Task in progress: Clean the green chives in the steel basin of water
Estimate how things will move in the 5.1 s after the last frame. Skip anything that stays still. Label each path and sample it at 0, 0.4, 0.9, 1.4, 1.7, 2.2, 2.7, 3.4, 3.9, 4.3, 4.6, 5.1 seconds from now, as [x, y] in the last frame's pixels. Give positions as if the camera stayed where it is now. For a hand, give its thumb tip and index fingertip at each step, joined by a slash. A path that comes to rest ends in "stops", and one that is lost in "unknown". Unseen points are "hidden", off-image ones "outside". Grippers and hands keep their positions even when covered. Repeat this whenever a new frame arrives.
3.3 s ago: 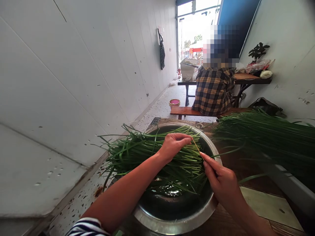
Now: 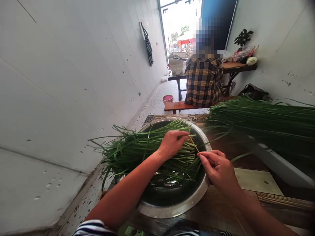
thin bamboo skewer: [195, 147] [197, 146] [197, 146] [198, 146] [199, 146] [217, 130] [217, 138] [195, 148] [196, 143] stops
small bunch of green chives: [187, 164] [188, 163] [189, 164] [189, 164] [191, 163] [197, 149] [193, 168] [187, 167] stops
left hand: [188, 137]/[191, 136] [189, 138]/[190, 135] [189, 137]/[190, 135] [189, 139]/[192, 136] [191, 138]/[192, 135] [196, 165]/[197, 147] [155, 196]/[153, 193] [182, 136]/[182, 139] [185, 135]/[188, 134] stops
right hand: [201, 156]/[197, 157] [201, 155]/[198, 155] [201, 155]/[197, 156] [201, 154]/[198, 161] [202, 153]/[200, 144] [222, 145]/[216, 140] [219, 148]/[215, 152] [199, 154]/[195, 155] [199, 150]/[194, 154] stops

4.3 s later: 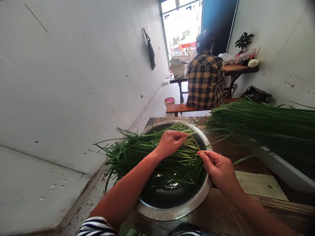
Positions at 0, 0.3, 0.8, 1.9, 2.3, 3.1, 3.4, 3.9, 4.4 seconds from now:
thin bamboo skewer: [197, 146] [197, 145] [197, 145] [198, 146] [200, 145] [211, 148] [199, 156] [199, 152] [196, 146]
small bunch of green chives: [190, 167] [189, 167] [189, 167] [190, 168] [191, 166] [192, 174] [188, 177] [190, 174] [188, 167]
left hand: [187, 138]/[189, 137] [187, 138]/[190, 137] [187, 139]/[190, 136] [187, 139]/[191, 137] [190, 140]/[194, 138] [166, 192]/[163, 195] [170, 177]/[173, 174] [184, 150]/[182, 153] [188, 137]/[189, 137]
right hand: [200, 153]/[194, 155] [200, 153]/[195, 155] [200, 153]/[195, 155] [199, 153]/[196, 159] [202, 150]/[197, 151] [214, 157]/[208, 156] [204, 163]/[202, 164] [203, 160]/[201, 162] [201, 155]/[197, 158]

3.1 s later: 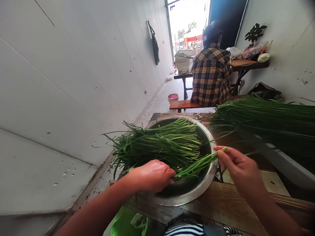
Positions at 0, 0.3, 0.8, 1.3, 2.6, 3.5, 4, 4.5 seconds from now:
thin bamboo skewer: [215, 142] [203, 150] [203, 147] [200, 141] [201, 141] [209, 143] [213, 140] [284, 119]
small bunch of green chives: [195, 167] [191, 169] [193, 167] [191, 160] [192, 159] [197, 153] [199, 156] [212, 150]
left hand: [170, 182]/[167, 184] [174, 168]/[177, 166] [188, 144]/[186, 148] [192, 132]/[193, 132] [193, 132]/[193, 132] [196, 136]/[204, 135] [207, 146]/[215, 144] [162, 181]/[159, 185]
right hand: [218, 151]/[212, 150] [207, 156]/[205, 158] [207, 154]/[204, 156] [205, 149]/[200, 152] [204, 148]/[202, 156] [208, 151]/[205, 149] [215, 147]/[210, 143] [259, 142]/[251, 148]

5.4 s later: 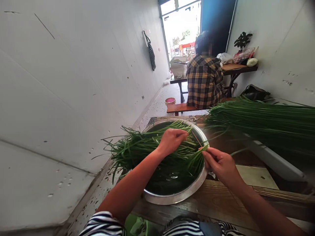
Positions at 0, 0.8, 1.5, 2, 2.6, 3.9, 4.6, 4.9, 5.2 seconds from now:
thin bamboo skewer: [198, 142] [199, 143] [199, 143] [231, 127] [207, 137] [202, 140] stops
small bunch of green chives: [190, 161] [191, 162] [191, 162] [203, 153] [193, 159] stops
left hand: [187, 135]/[190, 138] [190, 134]/[192, 134] [191, 136]/[195, 137] [195, 165]/[193, 164] [164, 152]/[165, 150] [192, 133]/[193, 130] stops
right hand: [202, 152]/[205, 162] [202, 152]/[205, 163] [203, 151]/[203, 162] [234, 144]/[227, 139] [208, 147]/[210, 155] [204, 151]/[201, 155] [204, 151]/[208, 163] [204, 152]/[201, 156] [204, 151]/[199, 153]

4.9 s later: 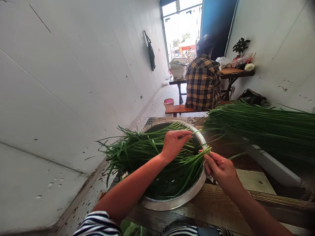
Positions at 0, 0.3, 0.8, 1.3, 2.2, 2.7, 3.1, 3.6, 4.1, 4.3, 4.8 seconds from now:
thin bamboo skewer: [201, 144] [201, 144] [202, 144] [210, 133] [199, 142] [198, 141] [197, 142] [197, 142] [203, 142] [216, 132] [205, 142]
small bunch of green chives: [190, 164] [190, 164] [191, 164] [194, 152] [188, 165] [189, 162] [188, 162] [189, 163] [188, 163] [197, 157] [187, 165]
left hand: [191, 135]/[193, 133] [192, 137]/[194, 134] [192, 137]/[196, 136] [202, 158]/[206, 146] [183, 143]/[180, 143] [184, 135]/[187, 132] [188, 136]/[190, 135] [189, 136]/[190, 134] [200, 147]/[204, 146] [199, 159]/[201, 151] [159, 168]/[159, 162]
right hand: [203, 155]/[200, 160] [204, 155]/[198, 157] [204, 154]/[199, 158] [217, 150]/[214, 156] [202, 153]/[207, 162] [201, 151]/[206, 164] [201, 151]/[206, 164] [201, 151]/[206, 164] [204, 149]/[201, 154] [224, 147]/[217, 142] [207, 152]/[208, 158]

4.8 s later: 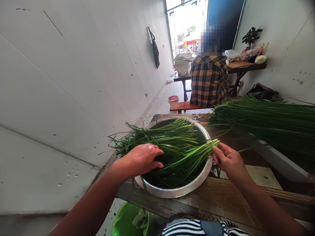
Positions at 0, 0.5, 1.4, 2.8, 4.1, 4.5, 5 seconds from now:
thin bamboo skewer: [209, 137] [206, 139] [207, 137] [207, 137] [209, 141] [213, 142] [207, 142]
left hand: [165, 160]/[165, 155] [192, 142]/[190, 144] [198, 132]/[199, 131] [199, 134]/[201, 133] [204, 147]/[212, 146] [209, 153]/[206, 157] [183, 176]/[181, 168]
right hand: [210, 146]/[211, 152] [210, 147]/[212, 155] [211, 148]/[212, 157] [211, 148]/[209, 154] [212, 147]/[209, 140] [217, 152]/[209, 144] [211, 153]/[212, 160]

